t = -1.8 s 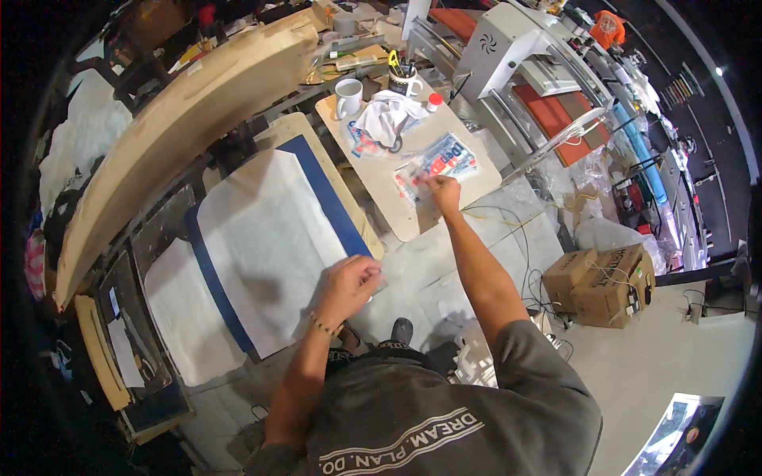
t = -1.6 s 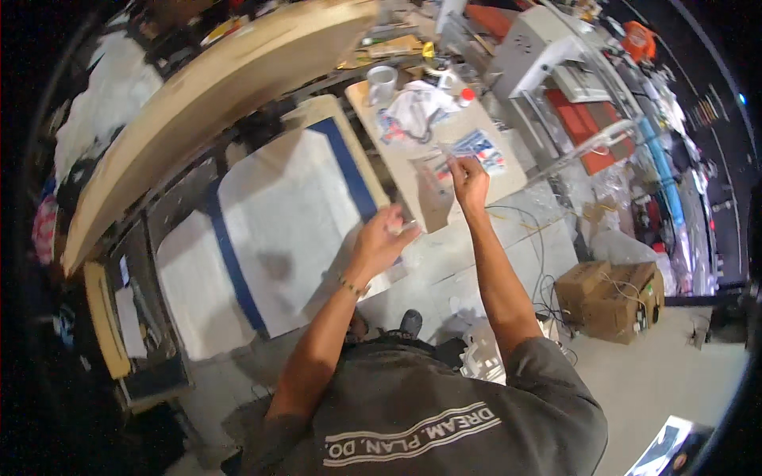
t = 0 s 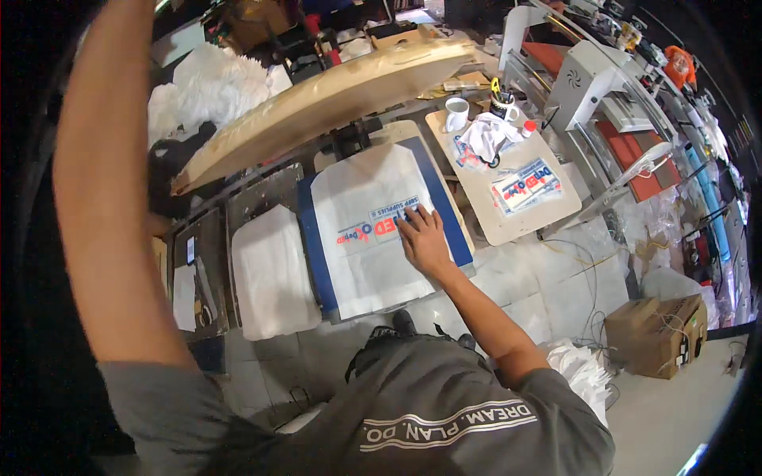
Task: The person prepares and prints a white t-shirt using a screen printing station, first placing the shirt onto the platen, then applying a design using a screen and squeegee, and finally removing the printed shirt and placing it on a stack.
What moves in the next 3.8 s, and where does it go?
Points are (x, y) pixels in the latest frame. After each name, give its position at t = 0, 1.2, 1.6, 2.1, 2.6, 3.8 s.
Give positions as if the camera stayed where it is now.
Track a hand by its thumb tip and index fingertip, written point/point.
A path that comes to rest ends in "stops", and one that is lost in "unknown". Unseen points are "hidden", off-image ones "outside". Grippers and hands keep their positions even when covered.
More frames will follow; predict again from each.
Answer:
heat press upper platen with handle: (316, 107) (399, 218) stops
left hand: outside (362, 204)/(351, 208) (375, 214)/(365, 214) (375, 216)/(367, 214) (380, 218)/(371, 213) (364, 216)/(354, 216)
right hand: (404, 234)/(401, 219) (378, 335)/(385, 324) (362, 331)/(374, 314) (364, 331)/(386, 325) (367, 338)/(386, 327) (515, 195)/(539, 200)

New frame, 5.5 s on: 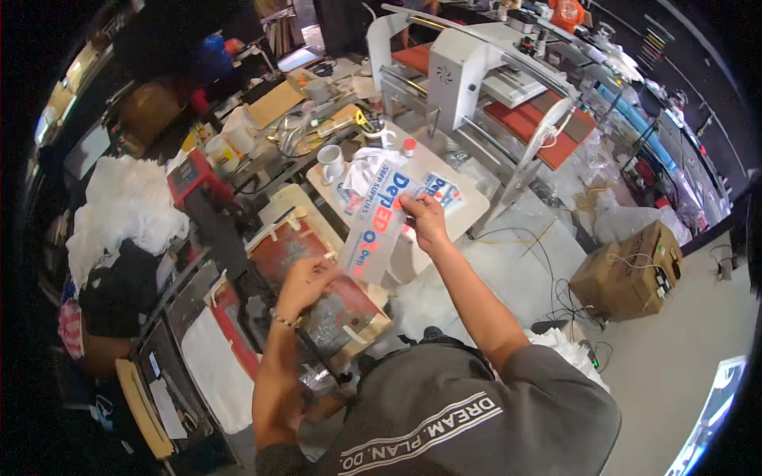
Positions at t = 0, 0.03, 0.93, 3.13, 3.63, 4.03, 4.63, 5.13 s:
white tote bag: hidden hidden hidden (298, 306) (295, 303) (298, 302) (307, 299) (564, 333)
heat press upper platen with handle: (304, 297) (304, 297) (298, 289) hidden (196, 221) stops
clear logo transfer sheet: (377, 223) (385, 221) (426, 208) stops
left hand: (344, 271)/(340, 274) (339, 272)/(334, 274) (255, 307)/(246, 297) (261, 318)/(256, 313) (302, 331)/(300, 331) (294, 321)/(292, 319) (359, 366)/(364, 360) (520, 369)/(515, 361)
right hand: (402, 198)/(408, 197) (406, 197)/(411, 196) (307, 382)/(305, 363) unknown

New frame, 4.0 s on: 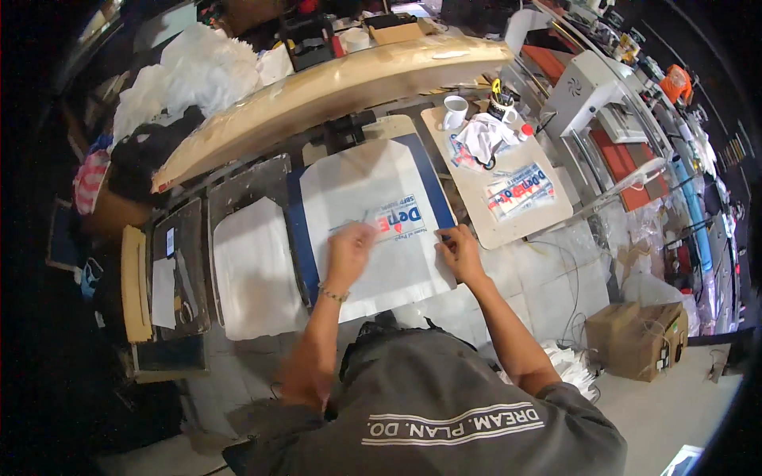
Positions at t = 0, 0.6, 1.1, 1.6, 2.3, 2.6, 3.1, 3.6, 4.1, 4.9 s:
white tote bag: (375, 226) (385, 227) (589, 349) (556, 419) (551, 419) (558, 416) (558, 416) (558, 416) hidden hidden
left hand: (374, 242)/(372, 240) (411, 311)/(414, 307) (548, 366)/(545, 357) (544, 412)/(550, 403) (528, 401)/(535, 394) (502, 372)/(503, 367) (526, 349)/(523, 342) (524, 216)/(521, 215) (481, 163)/(473, 150) (505, 219)/(491, 199)
right hand: (438, 244)/(440, 231) (433, 232)/(443, 230) (584, 388)/(588, 394) (526, 433)/(527, 438) (547, 395)/(554, 396) (557, 394)/(565, 396) (535, 347)/(535, 341) (538, 320)/(535, 317) (557, 260)/(555, 260) (532, 202)/(528, 179)

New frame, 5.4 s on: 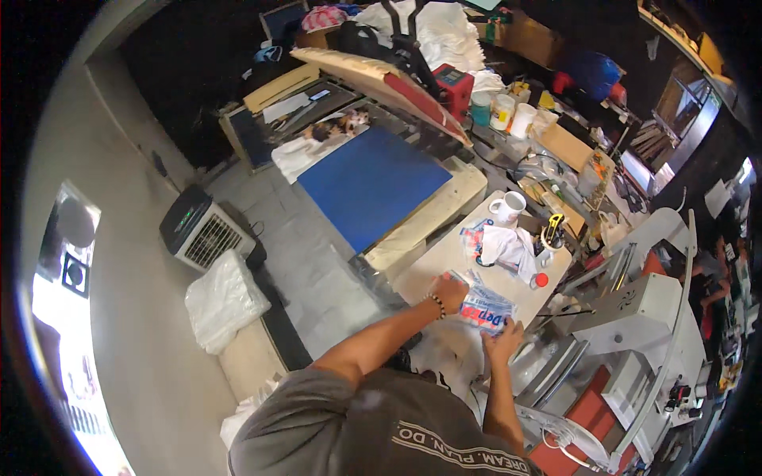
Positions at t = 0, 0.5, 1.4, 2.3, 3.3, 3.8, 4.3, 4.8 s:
bunch of logo transfer sheets: (482, 308) (532, 337) (337, 165) (345, 179) (328, 244) (343, 134) (315, 152) (294, 176)
left hand: (459, 307)/(464, 295) (498, 343)/(519, 328) (332, 184)/(333, 175) (330, 196)/(336, 188) (336, 187)/(351, 181) (320, 153)/(323, 150) (310, 157)/(308, 157) (309, 152)/(317, 151)
right hand: (484, 333)/(510, 318) (548, 339)/(540, 324) (418, 317)/(417, 318) (345, 244)/(348, 240) (350, 242)/(351, 240) (365, 249)/(364, 249) (337, 219)/(338, 218) (319, 201)/(322, 204)

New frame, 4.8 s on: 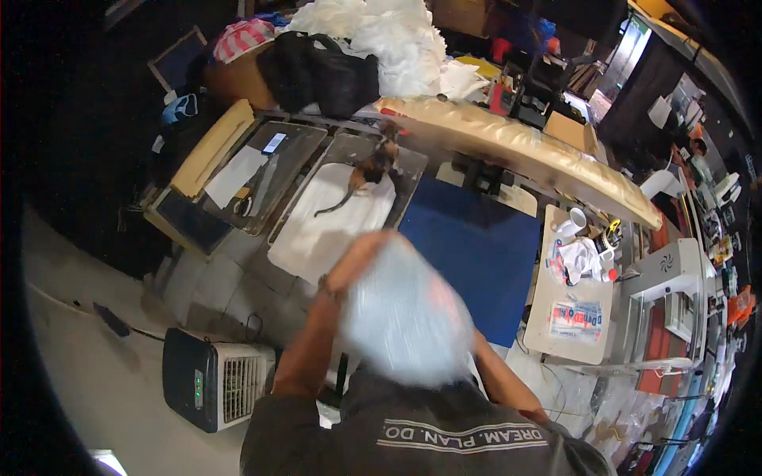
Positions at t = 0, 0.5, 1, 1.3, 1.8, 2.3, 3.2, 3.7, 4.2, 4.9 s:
bunch of logo transfer sheets: (407, 315) (434, 245) (322, 251) (436, 266) (516, 308) (521, 324) (566, 303) (572, 319) stops
white tote bag: (327, 223) (327, 223) (327, 223) (327, 223) (327, 223) (327, 223) (327, 223) (327, 223) (339, 212) (440, 314)
left hand: (390, 263)/(394, 255) (383, 269)/(384, 261) (335, 246)/(324, 240) (414, 265)/(409, 264) (494, 320)/(489, 311) (468, 309)/(472, 299) (374, 248)/(374, 246) (353, 259)/(344, 256) (307, 227)/(308, 215) (376, 320)/(362, 310)
right hand: (422, 315)/(420, 313) (422, 317)/(421, 306) (425, 308)/(422, 311) (470, 274)/(443, 266) (519, 306)/(522, 294) (537, 354)/(517, 315) (579, 306)/(584, 302) (566, 319)/(565, 334) (535, 312)/(533, 311) (471, 351)/(472, 344)

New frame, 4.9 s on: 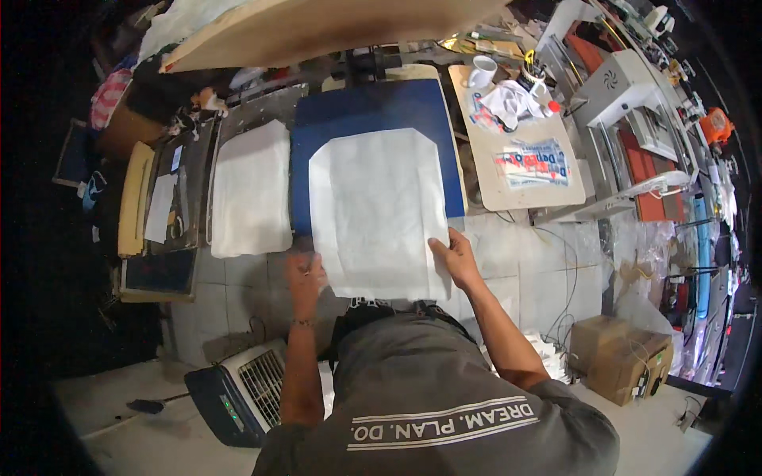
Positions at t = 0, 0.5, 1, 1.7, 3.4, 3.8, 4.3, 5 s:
heat press upper platen with handle: (333, 26) (333, 26) (333, 26) (333, 26) (367, 98) (394, 156) stops
white tote bag: (379, 217) (378, 161) (377, 165) (376, 168) (376, 168) hidden hidden hidden
clear logo transfer sheet: (531, 162) (531, 162) (535, 161) (407, 148) (388, 147) hidden hidden hidden
left hand: (319, 255)/(302, 253) (321, 185)/(306, 182) (326, 189)/(310, 182) (370, 154)/(364, 137) unknown
right hand: (429, 239)/(428, 231) (428, 160)/(440, 155) (495, 177)/(514, 165) (383, 179)/(394, 158) (383, 214)/(387, 206) (419, 300)/(433, 294) (351, 290)/(368, 272) (259, 226)/(268, 216)

